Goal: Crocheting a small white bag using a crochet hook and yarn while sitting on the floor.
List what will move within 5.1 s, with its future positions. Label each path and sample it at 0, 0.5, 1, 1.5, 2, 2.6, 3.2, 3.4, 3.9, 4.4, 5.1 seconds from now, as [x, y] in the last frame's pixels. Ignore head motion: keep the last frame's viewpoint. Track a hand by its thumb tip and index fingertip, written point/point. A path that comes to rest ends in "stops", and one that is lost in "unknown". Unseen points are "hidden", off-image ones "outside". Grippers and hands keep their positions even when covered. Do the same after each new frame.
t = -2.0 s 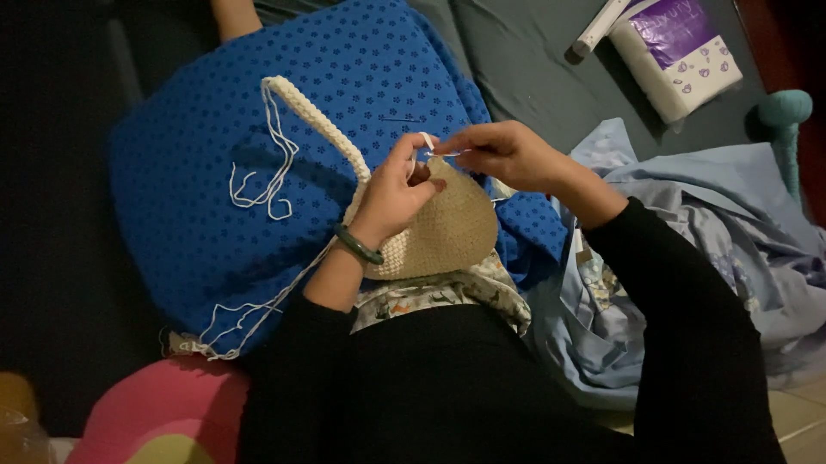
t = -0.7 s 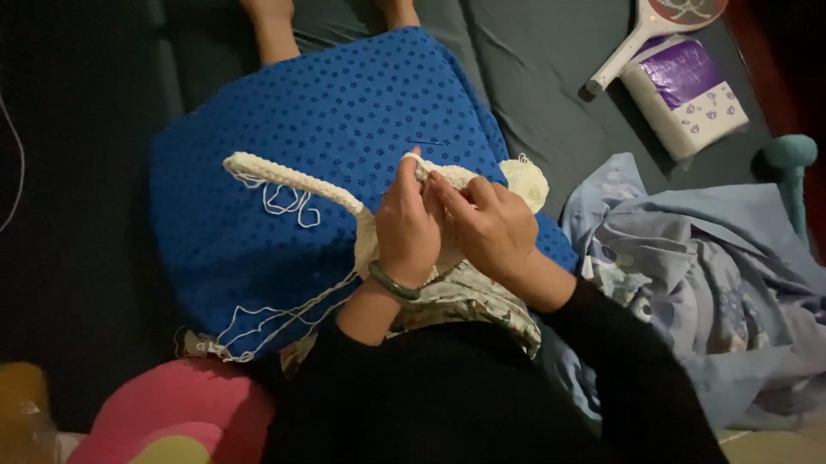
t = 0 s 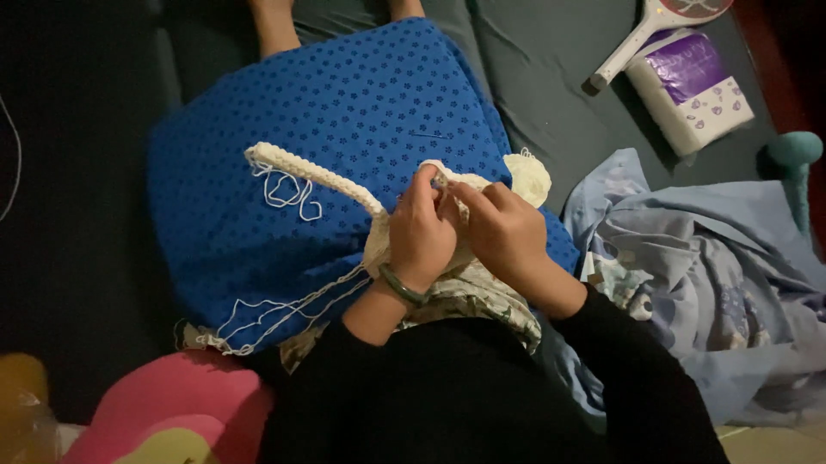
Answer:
white crocheted bag with strap: [452, 235] [456, 232] [447, 230] [449, 234] [451, 234] [450, 232] [452, 232] [453, 232] [459, 235] [468, 233] [466, 265]
metal crochet hook: [448, 188] [454, 194] [449, 187] [462, 189] [460, 185] [455, 195] [458, 195] [457, 196] [467, 196] [481, 193] [506, 206]
loose white yarn strands: [431, 165] [432, 171] [422, 160] [430, 154] [428, 147] [419, 156] [419, 162] [423, 153] [428, 155] [440, 153] [475, 173]
left hand: [449, 194]/[434, 168] [449, 198]/[443, 172] [438, 190]/[428, 152] [439, 192]/[441, 141] [440, 192]/[435, 126] [447, 194]/[426, 130] [454, 206]/[420, 141] [446, 200]/[427, 130] [447, 200]/[434, 126] [455, 205]/[447, 130] [466, 227]/[482, 159]
right hand: [479, 204]/[450, 185] [467, 204]/[455, 192] [454, 195]/[455, 184] [466, 193]/[455, 180] [475, 192]/[468, 182] [465, 204]/[461, 196] [463, 206]/[467, 204] [464, 206]/[468, 202] [487, 203]/[481, 200] [496, 198]/[498, 200] [541, 202]/[530, 212]

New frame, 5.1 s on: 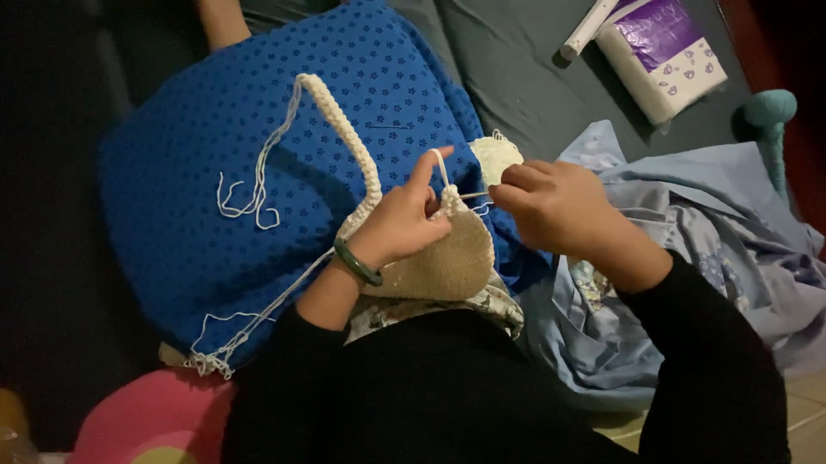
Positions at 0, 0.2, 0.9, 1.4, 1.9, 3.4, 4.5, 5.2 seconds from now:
white crocheted bag with strap: [439, 258] [439, 261] [443, 253] [443, 252] [452, 263] [359, 292] [403, 253] [362, 218]
metal crochet hook: [475, 195] [478, 200] [456, 185] [447, 179] [484, 192] [455, 244] [397, 186] [356, 146]
loose white yarn strands: [440, 164] [446, 168] [431, 171] [432, 156] [453, 167] [426, 216] [372, 155] [320, 188]
left hand: [436, 219]/[447, 148] [439, 218]/[453, 154] [434, 205]/[431, 154] [442, 203]/[437, 140] [478, 218]/[467, 150] [439, 275]/[444, 200] [400, 201]/[380, 132] [277, 230]/[303, 193]
right hand: [509, 188]/[499, 199] [505, 195]/[505, 187] [465, 189]/[446, 161] [471, 195]/[445, 188] [485, 187]/[502, 188] [470, 243]/[467, 237] [437, 200]/[400, 185] [386, 154]/[369, 158]

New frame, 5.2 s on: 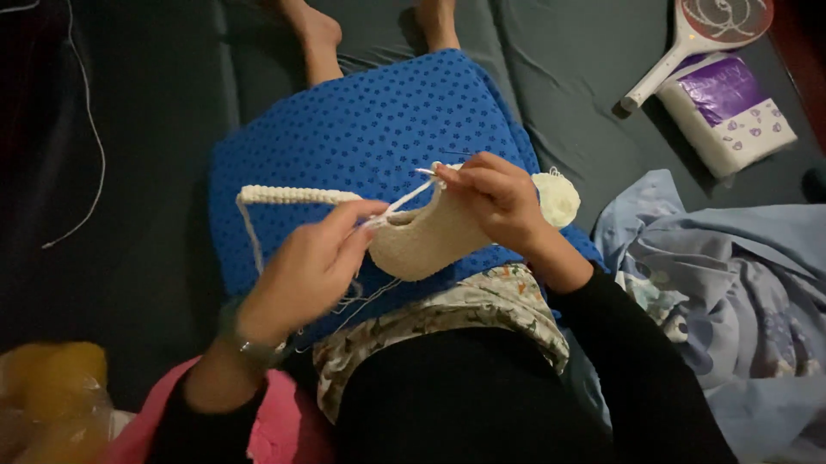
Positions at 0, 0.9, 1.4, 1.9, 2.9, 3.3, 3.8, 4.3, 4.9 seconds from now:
white crocheted bag with strap: [429, 235] [419, 275] [416, 281] [422, 284] [413, 284] [407, 286] [408, 289] [405, 290] [415, 291]
metal crochet hook: [431, 173] [417, 184] [415, 206] [398, 208] [397, 206] [411, 204] stops
loose white yarn strands: [400, 204] [363, 189] [361, 276] [249, 337] [372, 202] [395, 184] [389, 186] [397, 199] [397, 168]
left hand: [362, 235]/[386, 207] [394, 222]/[356, 164] [324, 398]/[355, 355] [162, 371]/[180, 353] [360, 217]/[379, 200] [407, 223]/[409, 183] [398, 220]/[404, 195] [379, 216]/[405, 203] [394, 205]/[409, 165]
right hand: [456, 181]/[441, 183] [436, 208]/[425, 191] [433, 225]/[421, 206] [423, 229]/[409, 214] [412, 221]/[400, 202] [427, 219]/[421, 200] [429, 221]/[418, 209] [417, 226]/[406, 222] [430, 215]/[416, 189]

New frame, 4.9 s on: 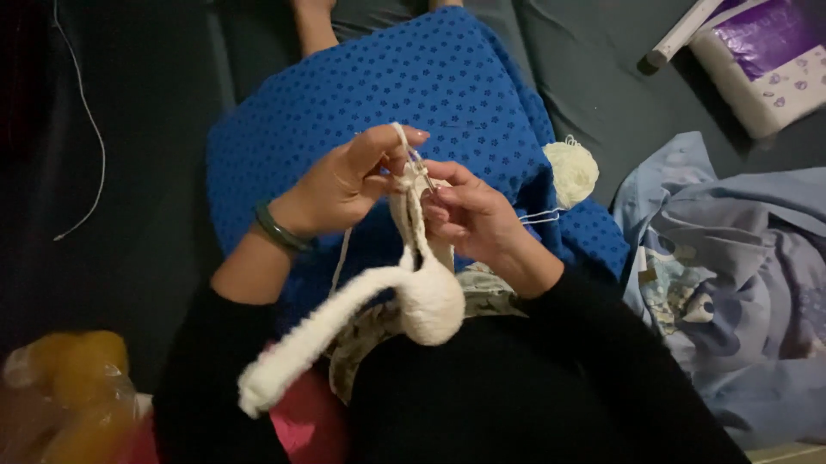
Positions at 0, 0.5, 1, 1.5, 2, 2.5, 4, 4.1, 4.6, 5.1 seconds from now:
white crocheted bag with strap: [426, 271] [418, 269] [413, 269] [413, 269] [412, 272] [410, 274] [410, 277] [412, 276] [421, 236] [426, 238]
metal crochet hook: [425, 177] [410, 201] [397, 194] [405, 197] [405, 204] [405, 199] [399, 210] [404, 211] [421, 214] [431, 190]
loose white yarn strands: [401, 138] [375, 154] [360, 151] [350, 151] [368, 151] [374, 150] [392, 190] [388, 186] [393, 203] [420, 163]
left hand: [400, 179]/[414, 135] [381, 204]/[397, 143] [372, 195]/[390, 146] [366, 197]/[370, 128] [382, 196]/[390, 132] [379, 195]/[392, 130] [381, 206]/[409, 170] [382, 206]/[405, 167] [405, 211]/[395, 187] [361, 195]/[401, 167]
right hand: [442, 188]/[427, 160] [431, 211]/[412, 188] [430, 206]/[405, 188] [426, 213]/[405, 191] [434, 214]/[405, 197] [444, 206]/[404, 196] [428, 221]/[401, 207] [425, 221]/[402, 204] [440, 219]/[418, 203] [440, 207]/[438, 175]

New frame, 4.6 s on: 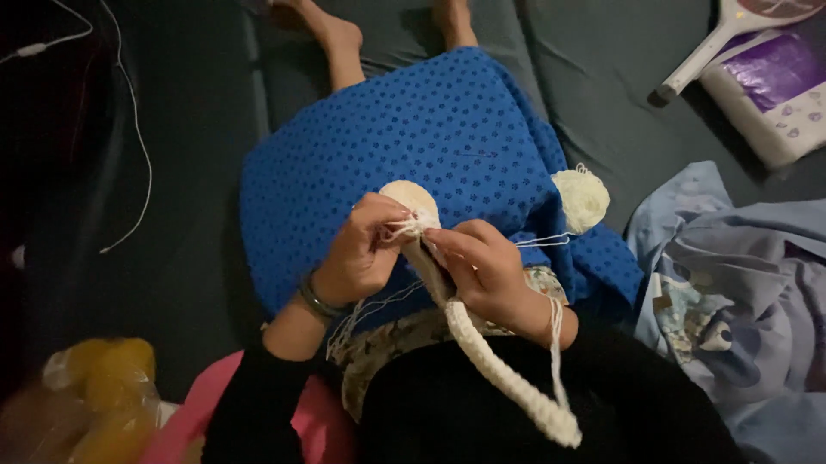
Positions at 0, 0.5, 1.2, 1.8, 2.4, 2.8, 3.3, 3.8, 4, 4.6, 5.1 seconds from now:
white crocheted bag with strap: [429, 260] [433, 263] [424, 248] [422, 246] [426, 260] [429, 263] [439, 270] [441, 267] [441, 262] [439, 264] [446, 270]
metal crochet hook: [429, 240] [439, 217] [432, 225] [421, 240] [419, 245] [416, 233] [432, 233] [433, 229] [435, 225] [432, 216] [454, 212]
loose white yarn strands: [403, 229] [426, 194] [393, 262] [398, 246] [413, 240] [407, 209] [406, 199] [405, 203] [405, 194] [399, 191] [423, 179]
left hand: [414, 236]/[404, 214] [372, 223]/[409, 197] [383, 264]/[358, 207] [385, 247]/[394, 254] [404, 224]/[410, 228] [402, 229]/[416, 215] [415, 238]/[422, 190] [427, 231]/[426, 197] [424, 226]/[418, 182] [414, 225]/[411, 177] [426, 217]/[440, 170]
right hand: [447, 245]/[426, 229] [447, 233]/[446, 203] [440, 238]/[426, 202] [436, 254]/[437, 208] [428, 256]/[399, 227] [433, 245]/[409, 222] [440, 241]/[434, 232] [440, 234]/[437, 234] [438, 232]/[435, 224] [447, 233]/[432, 212] [476, 213]/[456, 210]

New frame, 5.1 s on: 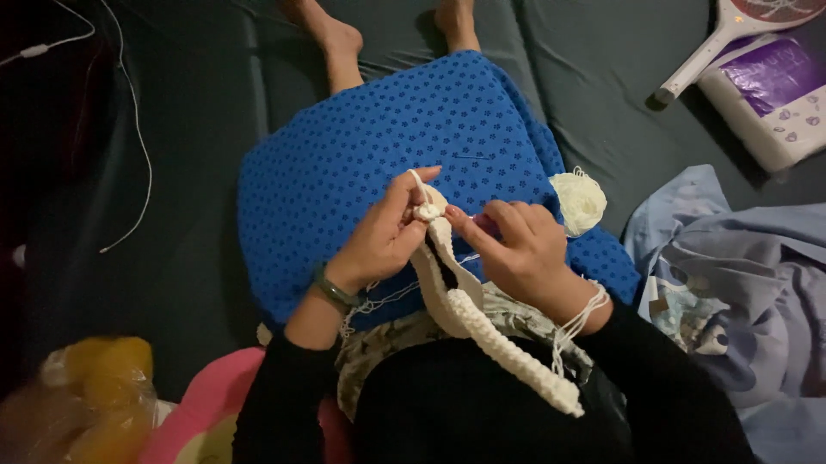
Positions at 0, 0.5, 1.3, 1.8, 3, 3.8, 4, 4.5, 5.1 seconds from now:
white crocheted bag with strap: [441, 273] [448, 278] [398, 321] [392, 334] [401, 335] [400, 349] [400, 349] [398, 349] [450, 328]
metal crochet hook: [449, 215] [468, 212] [459, 220] [462, 237] [481, 239] hidden hidden hidden [489, 219]
loose white yarn strands: [418, 182] [428, 177] [431, 185] [436, 211] [438, 213] [468, 235] [469, 235] [474, 244] [461, 213]
left hand: [422, 220]/[436, 173] [437, 214]/[447, 166] [423, 217]/[447, 168] [434, 243]/[450, 196] [425, 250]/[454, 199] [439, 265]/[492, 229] [440, 259]/[487, 232] [442, 270]/[486, 256] [488, 243]/[465, 233]
right hand: [472, 217]/[451, 213] [488, 218]/[477, 216] [473, 224]/[470, 216] [482, 235]/[469, 238] [478, 246]/[476, 248] [494, 263]/[490, 265] [497, 274]/[494, 273] [519, 264]/[515, 256] [471, 228]/[493, 243]

